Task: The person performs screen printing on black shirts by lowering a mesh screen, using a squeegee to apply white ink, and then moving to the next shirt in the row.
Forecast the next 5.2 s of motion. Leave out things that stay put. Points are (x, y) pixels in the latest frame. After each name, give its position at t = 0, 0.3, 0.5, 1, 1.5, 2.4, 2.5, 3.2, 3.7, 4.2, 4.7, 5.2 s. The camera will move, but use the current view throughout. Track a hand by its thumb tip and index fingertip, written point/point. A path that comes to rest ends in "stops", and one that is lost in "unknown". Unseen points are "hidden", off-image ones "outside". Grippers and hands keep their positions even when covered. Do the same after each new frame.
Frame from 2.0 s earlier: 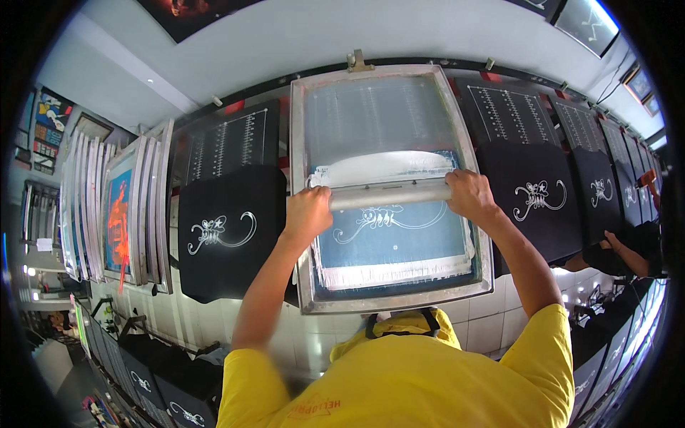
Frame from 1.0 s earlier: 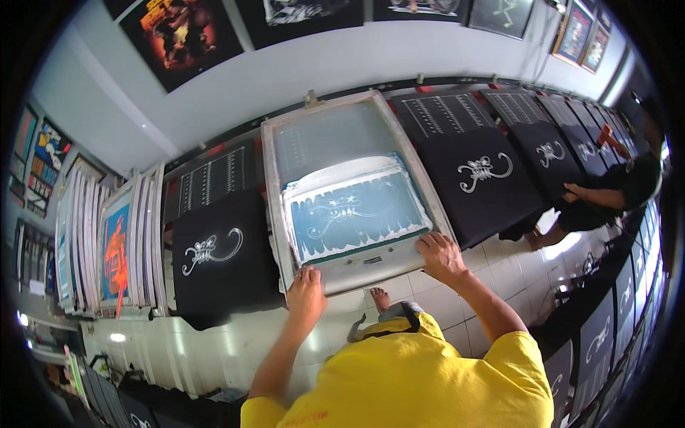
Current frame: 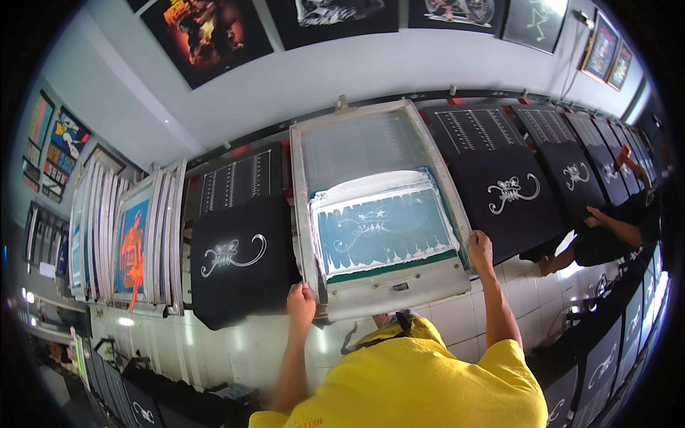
aluminium-framed mesh printing screen: (372, 201) (377, 199) (373, 200) (333, 206) (257, 233) (246, 227) stops
metal squeegee with green blade: (396, 289) (400, 288) (402, 287) (359, 302) (280, 320) (264, 307) (264, 307) (269, 307) (271, 306) (265, 311) stops
left hand: (306, 285)/(305, 286) (307, 280)/(306, 286) (308, 280)/(307, 285) (258, 290)/(262, 291) (203, 304)/(207, 309) (195, 292)/(197, 298) (195, 292)/(198, 298) (201, 293)/(203, 298) (203, 290)/(205, 296) (201, 293)/(202, 297) (200, 297)/(200, 299) (200, 299)/(200, 299)
right hand: (473, 233)/(471, 233) (473, 228)/(472, 237) (476, 227)/(477, 237) (453, 242)/(455, 256) (362, 271)/(367, 279) (340, 262)/(343, 267) (339, 262)/(342, 267) (340, 261)/(344, 263) (344, 260)/(348, 267) (340, 263)/(342, 260) stops

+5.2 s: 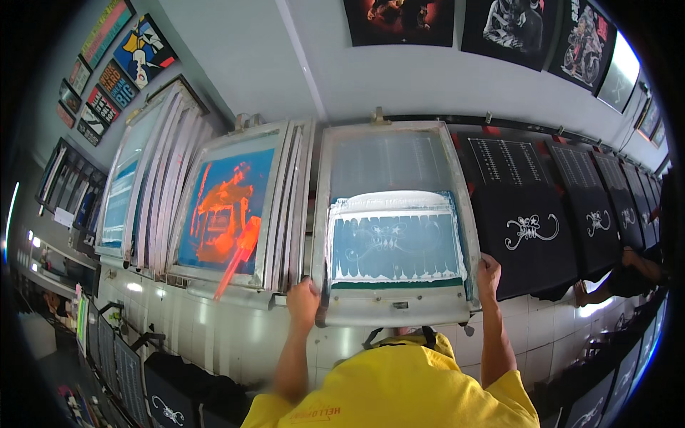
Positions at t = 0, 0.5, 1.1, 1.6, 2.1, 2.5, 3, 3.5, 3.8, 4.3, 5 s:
metal squeegee with green blade: (397, 305) (395, 302) (398, 296) (396, 222) (395, 193) (402, 267) (402, 291) stops
left hand: (310, 287)/(310, 288) (338, 318)/(339, 320) (394, 315)/(407, 322) (394, 317)/(395, 331) (393, 317)/(394, 331) (393, 319)/(393, 330) (393, 320)/(387, 329) (393, 320)/(388, 327) (388, 321)/(390, 327) (341, 305)/(343, 292) (336, 290)/(341, 283)
right hand: (483, 262)/(481, 256) (438, 306)/(439, 282) (425, 300)/(422, 291) (420, 228)/(415, 221) (418, 208)/(415, 193) (425, 273)/(424, 263) (427, 295)/(426, 287) (424, 295)/(423, 287) (425, 297)/(422, 291) (456, 290)/(451, 283) (457, 288)/(453, 280)

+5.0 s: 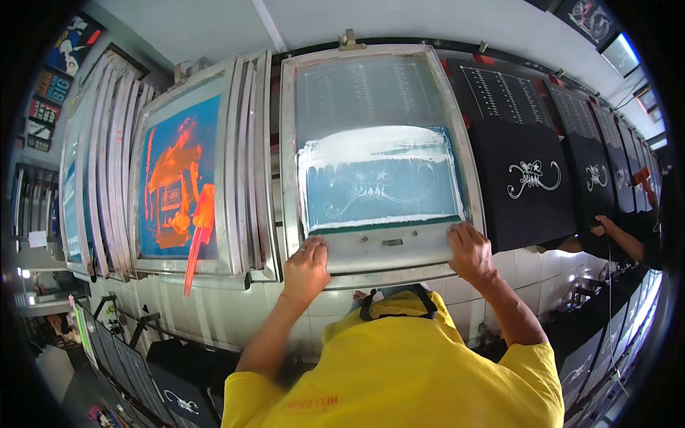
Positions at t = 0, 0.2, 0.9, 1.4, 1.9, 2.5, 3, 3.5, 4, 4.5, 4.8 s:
aluminium-framed mesh printing screen: (376, 156) (376, 156) (376, 156) (376, 156) (376, 156) (375, 152) (371, 150) (303, 189) (186, 381) outside outside
metal squeegee with green blade: (389, 246) (384, 203) (378, 150) (388, 255) (391, 261) (387, 252) (397, 246) (399, 305) (336, 426) outside outside
left hand: (318, 255)/(322, 245) (312, 216)/(319, 205) (301, 167)/(306, 162) (320, 267)/(325, 256) (335, 278)/(320, 249) (291, 238)/(291, 234) (288, 231)/(285, 231) (256, 344)/(249, 318) outside outside outside
right hand: (457, 244)/(453, 236) (451, 206)/(449, 199) (453, 151)/(447, 144) (451, 257)/(453, 248) (457, 255)/(464, 237) (481, 206)/(478, 199) (488, 203)/(484, 199) (511, 198)/(506, 194) (331, 232)/(300, 212) (221, 345)/(207, 344) (203, 371)/(196, 373)

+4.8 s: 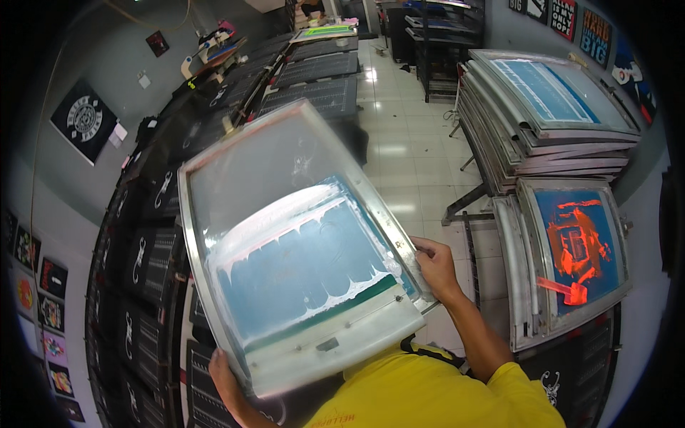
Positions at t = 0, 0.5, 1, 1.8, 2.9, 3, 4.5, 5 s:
aluminium-framed mesh printing screen: (291, 233) (283, 167) (300, 81) (324, 31) outside outside (347, 8) (343, 8)
metal squeegee with green blade: (330, 339) (323, 253) (335, 147) (340, 68) (349, 19) (350, 15) (365, 9) (359, 9)
left hand: (220, 353)/(221, 349) (229, 294)/(235, 293) (259, 187)/(264, 192) (292, 80)/(288, 85) (312, 21)/(311, 26) (315, 16)/(314, 21) (348, 9)/(345, 12) (343, 9)/(340, 11)
right hand: (417, 255)/(407, 240) (375, 173)/(365, 169) (359, 101)/(351, 100) (363, 52)/(357, 51) (363, 11)/(361, 12) (365, 8)/(363, 9) (374, 2)/(373, 3) (367, 2)/(366, 4)

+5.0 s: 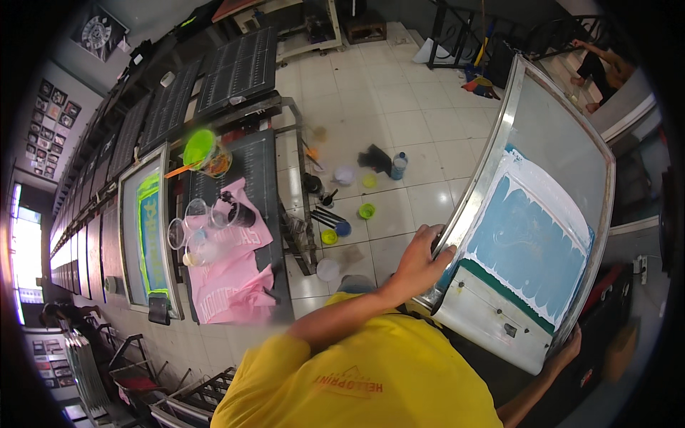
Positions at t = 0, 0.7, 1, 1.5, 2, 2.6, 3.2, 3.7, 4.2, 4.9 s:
aluminium-framed mesh printing screen: (538, 217) (515, 99) (476, 53) (423, 17) (364, 12) (333, 5) outside outside outside outside
metal squeegee with green blade: (498, 320) (516, 174) (496, 117) (472, 60) (424, 34) (392, 9) (400, 5) outside outside outside
left hand: (451, 249)/(445, 228) (459, 111)/(452, 109) (429, 77)/(419, 81) (414, 63)/(407, 71) (389, 47)/(382, 54) (366, 17)/(359, 25) (397, 21)/(388, 30) (403, 10)/(398, 21) (399, 11)/(396, 23) outside/(386, 5)
right hand: (578, 332)/(574, 319) (587, 187)/(579, 182) (557, 111)/(549, 110) (492, 30)/(487, 32) (421, 3)/(416, 5) outside outside outside outside outside

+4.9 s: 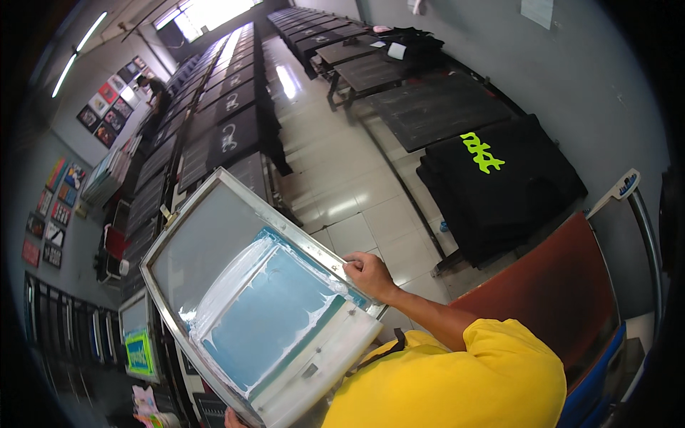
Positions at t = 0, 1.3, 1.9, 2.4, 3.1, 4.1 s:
metal squeegee with green blade: (314, 366) (312, 368) (334, 356) (354, 325) (347, 308) (345, 311)
left hand: (230, 409)/(236, 401) (226, 401)/(230, 394) outside/(262, 425) (304, 412)/(306, 411) (302, 387)/(317, 393) (301, 391)/(302, 389)
right hand: (345, 267)/(345, 260) (348, 273)/(348, 265) (339, 255)/(336, 251) (344, 231)/(337, 229) (337, 220)/(328, 221) (334, 225)/(326, 226)

